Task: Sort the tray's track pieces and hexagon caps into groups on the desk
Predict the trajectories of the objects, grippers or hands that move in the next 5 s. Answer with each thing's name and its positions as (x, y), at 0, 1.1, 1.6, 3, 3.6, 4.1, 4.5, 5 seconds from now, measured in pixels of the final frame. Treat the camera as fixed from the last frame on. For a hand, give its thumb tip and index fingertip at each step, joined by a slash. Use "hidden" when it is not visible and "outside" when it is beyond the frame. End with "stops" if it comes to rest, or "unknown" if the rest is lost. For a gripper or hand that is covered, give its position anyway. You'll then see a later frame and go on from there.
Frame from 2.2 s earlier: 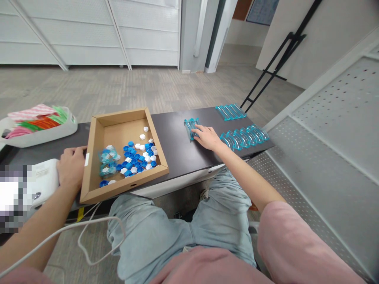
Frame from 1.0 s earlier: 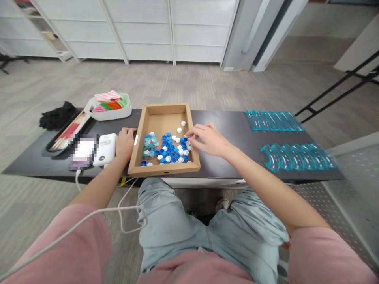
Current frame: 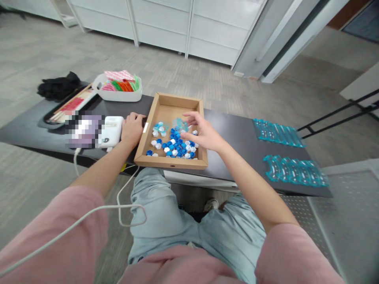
small teal square track piece: (181, 125) (247, 124) (251, 121) stops
small teal square track piece: (159, 129) (159, 129) (159, 129) (233, 144) (247, 134) (249, 131) stops
right hand: (180, 135)/(180, 117) (235, 132)/(242, 124) (228, 120)/(232, 113) (236, 142)/(234, 133) (249, 139)/(243, 132) (245, 136)/(249, 128) (237, 138)/(234, 137) (213, 132)/(212, 130)

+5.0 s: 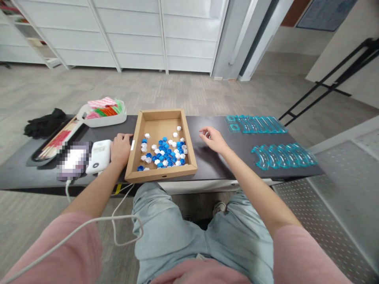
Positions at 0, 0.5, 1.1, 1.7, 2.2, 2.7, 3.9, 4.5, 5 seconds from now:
white hexagon cap: (175, 134) (175, 135) (205, 117) (202, 121) (200, 126) stops
white hexagon cap: (179, 128) (179, 128) (179, 128) (179, 128) (179, 128) (178, 132) (203, 126) (204, 125) (201, 123)
left hand: (129, 141)/(130, 136) (130, 141)/(131, 136) (129, 142)/(131, 136) (128, 143)/(129, 137) (129, 142)/(131, 136) (129, 142)/(132, 134) (125, 132)/(125, 128) (135, 110)/(137, 107) (133, 105)/(141, 109)
right hand: (199, 136)/(199, 134) (174, 137)/(173, 136) (204, 117)/(202, 115) (202, 123)/(203, 123) (200, 126)/(202, 125) (176, 133)/(174, 132) (205, 125)/(205, 121) (204, 123)/(205, 123) (195, 123)/(198, 121)

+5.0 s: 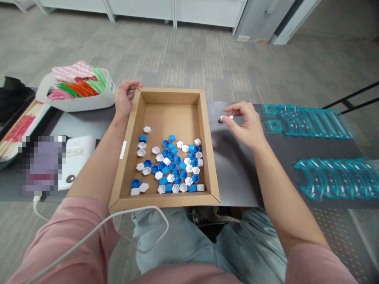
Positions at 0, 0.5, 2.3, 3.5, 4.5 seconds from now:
white hexagon cap: (185, 148) (185, 148) (229, 125) (221, 119) (221, 118)
right hand: (221, 119)/(224, 114) (182, 151)/(181, 146) (229, 129)/(236, 121) (219, 124)/(220, 113) (218, 123)/(214, 114)

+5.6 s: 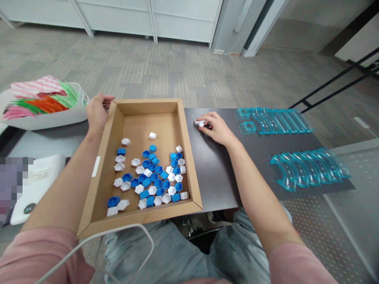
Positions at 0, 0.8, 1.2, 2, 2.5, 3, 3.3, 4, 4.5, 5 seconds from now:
white hexagon cap: (152, 136) (152, 136) (152, 136) (181, 111) (209, 124) (206, 124) stops
right hand: (200, 128)/(195, 122) (201, 129)/(198, 121) (198, 122)/(196, 117) (175, 117)/(178, 109) (208, 128)/(208, 122) (205, 128)/(203, 121) (204, 128)/(201, 121) (200, 127)/(198, 119) (175, 146)/(179, 148) (168, 157)/(172, 157)

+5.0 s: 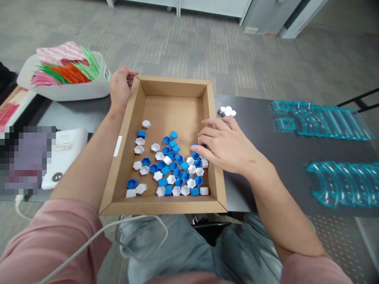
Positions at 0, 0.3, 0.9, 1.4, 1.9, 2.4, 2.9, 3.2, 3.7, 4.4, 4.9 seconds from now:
blue hexagon cap: (198, 146) (196, 146) (206, 125) (241, 109) (228, 127) (223, 140) (221, 148) stops
white hexagon cap: (204, 141) (204, 141) (204, 141) (204, 141) (204, 141) (204, 141) (204, 141) (204, 141) (202, 142) (225, 110) (246, 102)
left hand: (124, 64)/(134, 75) (123, 62)/(134, 75) (123, 65)/(134, 75) (123, 66)/(134, 75) (120, 69)/(135, 75) (118, 69)/(135, 75) (118, 70)/(136, 75) (118, 69)/(136, 75) (120, 69)/(136, 75) (122, 68)/(135, 75) (127, 68)/(135, 77)
right hand: (191, 147)/(193, 147) (194, 146)/(195, 149) (201, 131)/(204, 125) (234, 118)/(240, 112) (227, 136)/(225, 126) (222, 147)/(222, 138) (224, 144)/(221, 138) (211, 135)/(210, 139) (196, 147)/(193, 150) (218, 119)/(219, 112) (240, 103)/(244, 98)

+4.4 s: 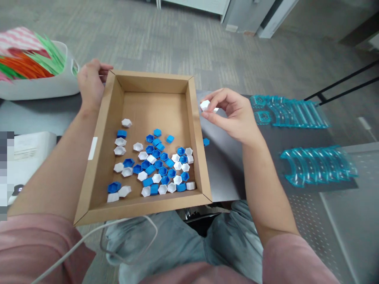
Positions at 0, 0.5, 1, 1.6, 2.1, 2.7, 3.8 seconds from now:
white hexagon cap: (205, 105) (226, 97) (219, 105) stops
blue hexagon cap: (170, 139) (170, 139) (170, 139) (170, 139) (170, 139) (170, 139) (173, 131)
right hand: (198, 113)/(200, 107) (221, 98)/(224, 93) (220, 108)/(220, 104) (217, 104)/(217, 103) (218, 104)/(217, 101) (216, 107)/(216, 101) (179, 142)/(174, 140)

